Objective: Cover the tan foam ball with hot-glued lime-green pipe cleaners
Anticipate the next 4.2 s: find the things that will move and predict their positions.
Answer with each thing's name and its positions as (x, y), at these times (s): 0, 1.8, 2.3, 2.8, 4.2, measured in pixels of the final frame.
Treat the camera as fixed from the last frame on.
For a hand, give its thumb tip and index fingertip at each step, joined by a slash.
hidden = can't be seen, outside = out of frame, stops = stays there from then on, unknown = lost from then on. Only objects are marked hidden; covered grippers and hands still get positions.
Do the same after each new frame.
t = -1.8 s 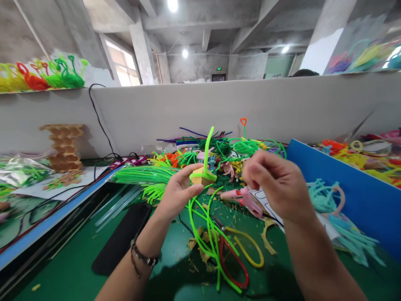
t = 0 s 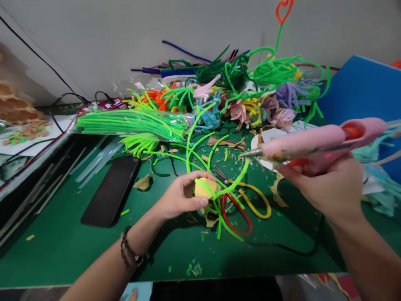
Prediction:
tan foam ball with lime-green pipe cleaner attached: (204, 189) (208, 195) (210, 198) (213, 201) (210, 198)
pink hot glue gun: (320, 146) hidden hidden (272, 168) (275, 147)
left hand: (213, 202)/(216, 184) (219, 210)/(219, 191) (217, 216)/(219, 191) (218, 219)/(221, 193) (215, 213)/(206, 164)

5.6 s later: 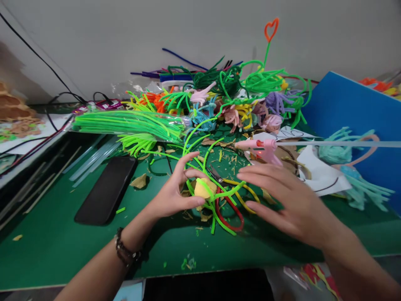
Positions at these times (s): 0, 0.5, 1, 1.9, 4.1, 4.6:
tan foam ball with lime-green pipe cleaner attached: (204, 189) (207, 193) (212, 203) (217, 217) (195, 187) (192, 187)
left hand: (207, 201)/(198, 154) (210, 202)/(199, 153) (214, 216)/(207, 157) (220, 232)/(219, 172) unknown
right hand: (249, 200)/(238, 182) (237, 198)/(231, 200) (224, 194)/(219, 195) (223, 201)/(227, 205) (206, 161)/(199, 162) (206, 161)/(200, 167)

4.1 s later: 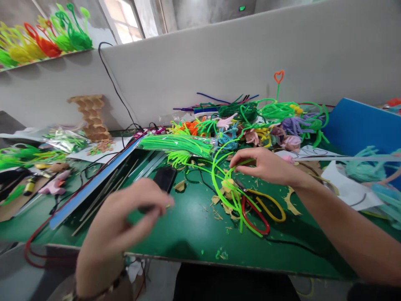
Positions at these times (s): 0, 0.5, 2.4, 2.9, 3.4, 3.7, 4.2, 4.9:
tan foam ball with lime-green pipe cleaner attached: (228, 186) (226, 185) hidden (216, 160) (217, 160) (198, 160) (201, 162) (202, 162)

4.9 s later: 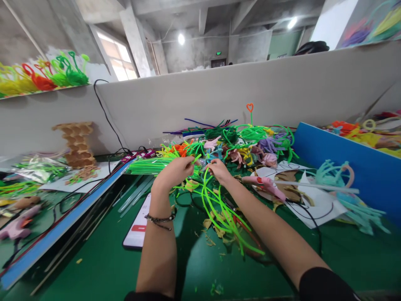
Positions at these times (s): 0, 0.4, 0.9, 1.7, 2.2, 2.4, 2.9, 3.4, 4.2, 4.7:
tan foam ball with lime-green pipe cleaner attached: (191, 185) (196, 184) (188, 187) (192, 183) (179, 183) (183, 184) (197, 190) (204, 194) (214, 187) (214, 205)
long lime-green pipe cleaner: (204, 188) (204, 184) (226, 138) (240, 142) (284, 153) (269, 151) (237, 154) (227, 176) (228, 183) (229, 186)
left hand: (190, 166)/(195, 171) (194, 163)/(195, 169) (195, 157)/(200, 159) (198, 149)/(204, 152) (184, 150)/(189, 152) (191, 153)/(194, 155) (217, 166)/(219, 175) (218, 163)/(217, 174) (231, 163)/(233, 169) (224, 166)/(226, 176)

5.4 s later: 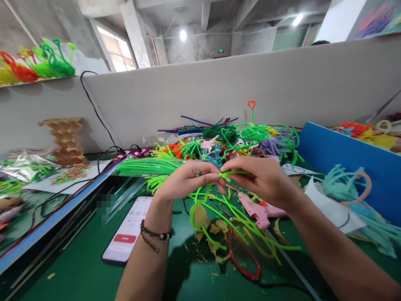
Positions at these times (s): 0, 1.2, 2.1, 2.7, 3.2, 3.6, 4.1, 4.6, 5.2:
tan foam ball with lime-green pipe cleaner attached: (199, 217) (207, 224) (192, 221) (192, 212) (193, 204) (194, 198) (195, 192) (207, 192) (209, 184)
long lime-green pipe cleaner: (238, 173) (222, 191) (221, 190) (243, 165) (222, 189) (222, 185) (303, 198) (251, 189) (267, 151)
left hand: (222, 177)/(222, 189) (224, 168)/(226, 180) (220, 170)/(217, 182) (226, 170)/(224, 182) (227, 168)/(221, 174) (222, 167)/(217, 173) (218, 171)/(215, 182) (223, 169)/(215, 177) (217, 176)/(217, 180)
right hand: (228, 174)/(221, 174) (231, 169)/(222, 166) (225, 176)/(223, 177) (231, 166)/(230, 163) (232, 162)/(234, 169) (228, 164)/(232, 174) (230, 175)/(224, 175) (230, 167)/(238, 177) (231, 173)/(223, 174)

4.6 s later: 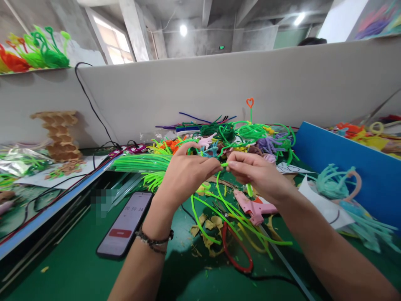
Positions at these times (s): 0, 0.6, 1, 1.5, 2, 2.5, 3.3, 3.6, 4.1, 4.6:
tan foam ball with lime-green pipe cleaner attached: (203, 188) (205, 180) (206, 180) (200, 182) (200, 198) (201, 198) (206, 198) (204, 193) (218, 173) (219, 164)
long lime-green pipe cleaner: (247, 186) (264, 149) (218, 182) (245, 191) (219, 183) (221, 181) (221, 180) (221, 174) (276, 169) (275, 164)
left hand: (219, 165)/(212, 173) (214, 173)/(214, 176) (212, 168)/(213, 171) (215, 162)/(216, 166) (213, 168)/(213, 171) (221, 166)/(218, 169) (220, 162)/(217, 166) (225, 165)/(220, 167) (203, 147)/(209, 138) unknown
right hand: (227, 163)/(235, 174) (227, 170)/(219, 171) (227, 167)/(224, 171) (222, 161)/(230, 182) (222, 168)/(222, 174) (222, 162)/(229, 180) (226, 162)/(234, 175) (228, 161)/(242, 175) (255, 141)/(256, 158) (265, 130)/(261, 148)

